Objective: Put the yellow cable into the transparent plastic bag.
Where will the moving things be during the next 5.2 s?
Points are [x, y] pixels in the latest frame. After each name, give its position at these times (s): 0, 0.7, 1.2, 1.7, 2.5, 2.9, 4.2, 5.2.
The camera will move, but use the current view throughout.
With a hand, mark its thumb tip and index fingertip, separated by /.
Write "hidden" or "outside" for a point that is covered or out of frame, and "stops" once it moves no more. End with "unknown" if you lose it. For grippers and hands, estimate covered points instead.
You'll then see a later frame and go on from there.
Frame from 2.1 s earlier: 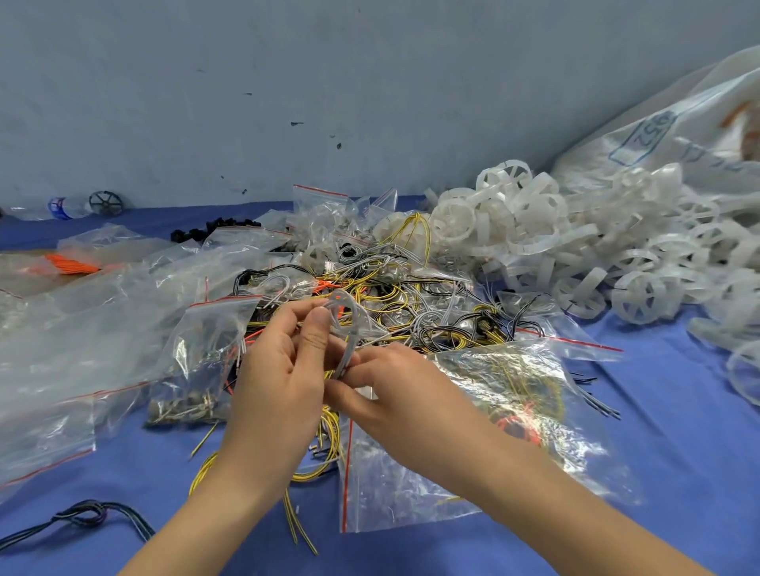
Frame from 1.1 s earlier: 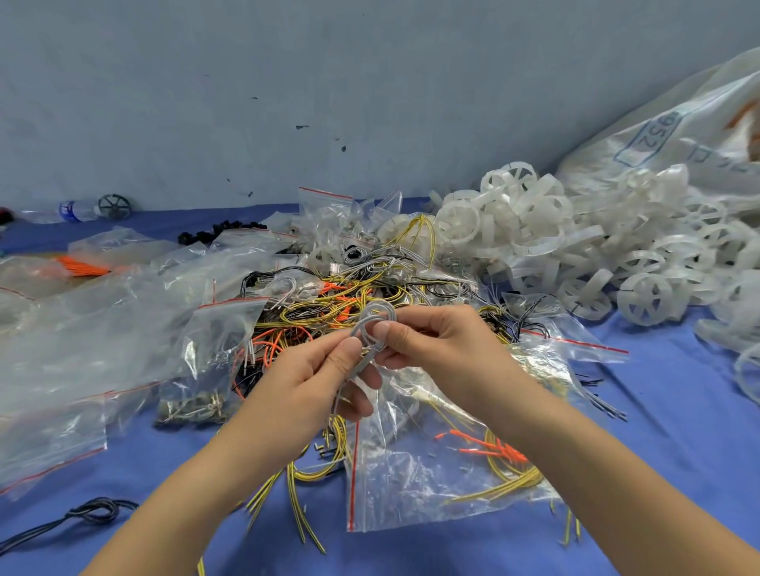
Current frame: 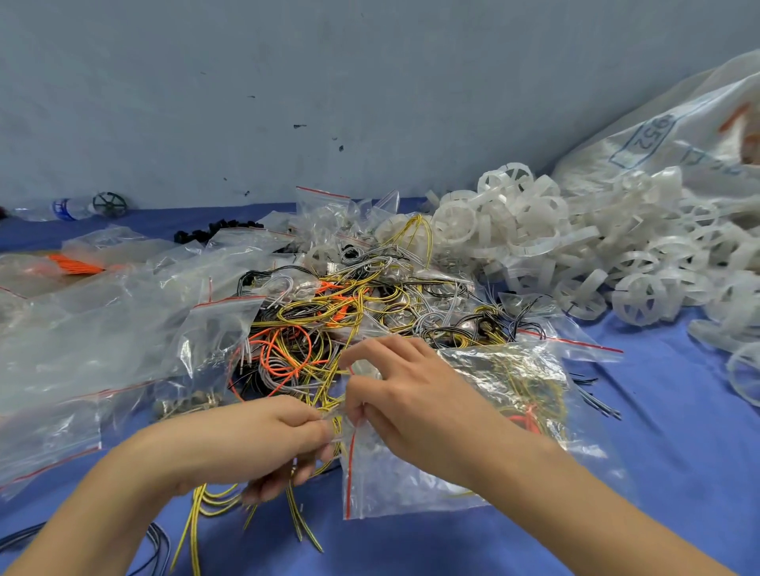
large clear zip bag with red seal: [463, 431] [480, 429] [451, 435] [430, 440] [534, 445] [524, 443] stops
coiled grey cable bundle: [331, 422] hidden hidden [491, 453] [608, 456] [607, 461] hidden hidden
small clear bag of metal parts: hidden hidden hidden hidden hidden hidden [459, 298] [483, 261]
right hand: [361, 405]/[354, 417] [365, 403]/[351, 419] [440, 329]/[388, 322] [449, 325]/[428, 321] [508, 309]/[525, 330] [488, 323]/[476, 317] [441, 296]/[464, 304] [509, 257]/[502, 256]

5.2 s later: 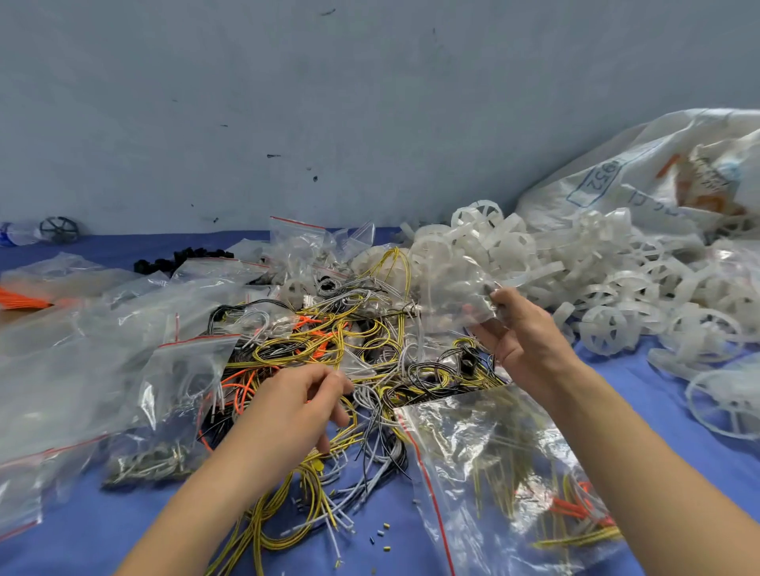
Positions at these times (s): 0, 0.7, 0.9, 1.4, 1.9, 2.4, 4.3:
large clear zip bag with red seal: [517, 477] [517, 477] [517, 477] [517, 477] [528, 485] [539, 461] hidden
small clear bag of metal parts: [461, 297] [390, 359] [405, 368] [363, 367] [310, 404] [385, 431] hidden
left hand: [340, 371]/[355, 392] [375, 350]/[396, 355] [406, 366]/[426, 362] [384, 369]/[398, 364] [333, 418]/[338, 411] [401, 459]/[413, 452] unknown
right hand: [486, 294]/[479, 292] [438, 353]/[440, 324] [425, 357]/[431, 312] [480, 334]/[466, 294] [431, 478]/[408, 483] [444, 398]/[432, 408] unknown

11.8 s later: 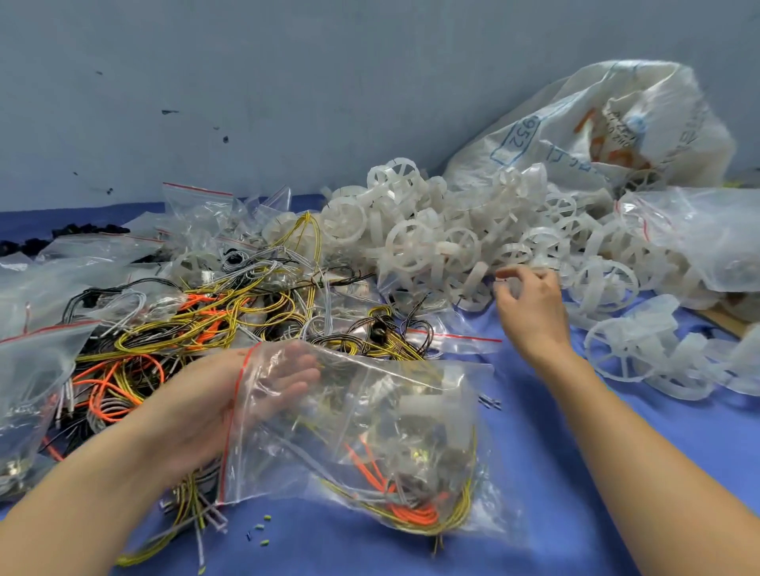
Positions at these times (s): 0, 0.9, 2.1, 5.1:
large clear zip bag with red seal: [362, 433] [353, 435] [340, 448] [381, 459]
small clear bag of metal parts: [404, 430] [386, 440] hidden hidden
white plastic wheel: [442, 410] [430, 421] hidden [455, 432]
white plastic wheel: [515, 266] [393, 244] [211, 382] [429, 419]
left hand: [288, 371]/[308, 363] [184, 299]/[203, 285] [181, 391]/[185, 408] [299, 435]/[310, 445]
right hand: [504, 284]/[498, 274] [409, 225]/[411, 224] [251, 376]/[233, 381] [397, 309]/[386, 298]

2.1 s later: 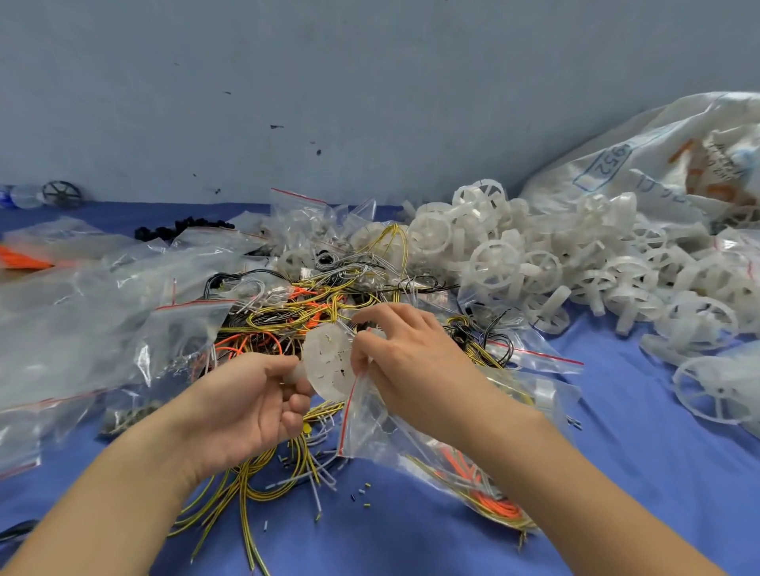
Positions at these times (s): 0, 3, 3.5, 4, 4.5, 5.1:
large clear zip bag with red seal: [439, 433] [467, 453] [470, 445] stops
white plastic wheel: [329, 361] [516, 423] hidden hidden hidden hidden
small black plastic ring: hidden [466, 329] [459, 335] [458, 336] [457, 311] [370, 334]
left hand: [303, 365]/[311, 379] [395, 419]/[404, 430] [381, 370]/[381, 402] [365, 367]/[374, 389] [348, 339]/[366, 351] [362, 335]/[380, 337]
right hand: [367, 360]/[351, 362] [484, 319]/[473, 308] [483, 341]/[490, 346] [457, 336]/[460, 322] [450, 308]/[463, 297] [365, 353]/[357, 316]

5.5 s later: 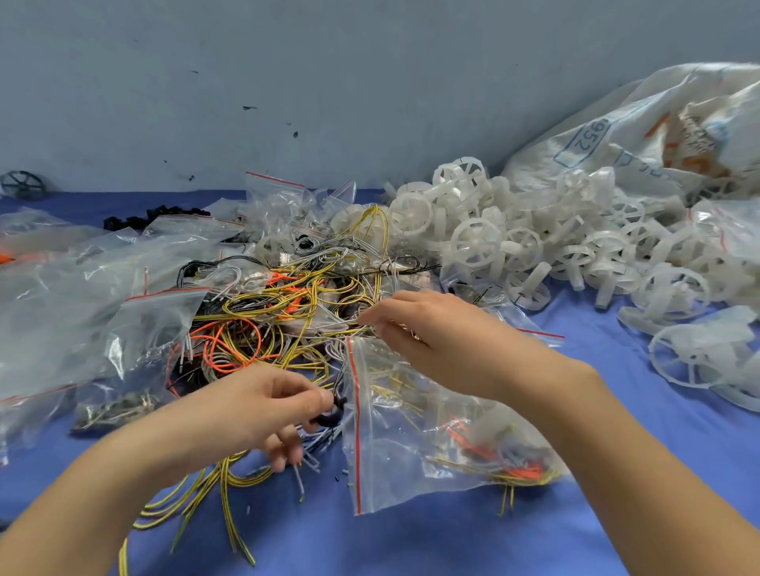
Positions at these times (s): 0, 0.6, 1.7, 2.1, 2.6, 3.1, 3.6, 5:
large clear zip bag with red seal: [449, 422] [445, 432] [399, 269] [391, 295] [403, 360] [403, 333] [399, 328] [407, 345]
small clear bag of metal parts: hidden hidden [402, 318] [394, 345] [399, 381] [406, 366] [400, 358] [394, 363]
white plastic wheel: [505, 428] [509, 428] [426, 356] [425, 390] [443, 435] [443, 417] [438, 415] [436, 422]
white plastic wheel: hidden hidden [397, 346] [394, 370] [408, 416] [411, 397] [400, 394] [392, 401]
small black plastic ring: [330, 411] hidden [359, 307] [361, 362] [367, 417] [374, 393] [368, 388] [359, 392]
left hand: [333, 389]/[333, 411] [379, 419]/[386, 410] [328, 216]/[323, 211] [320, 224]/[317, 184] [316, 269]/[320, 229] [291, 246]/[286, 215] [299, 220]/[278, 178] [430, 225]/[415, 235]
right hand: [381, 322]/[358, 318] [373, 345]/[380, 361] [468, 181]/[468, 189] [475, 200]/[468, 203] [489, 252]/[467, 260] [491, 220]/[473, 219] [473, 207]/[457, 216] [435, 217]/[426, 244]

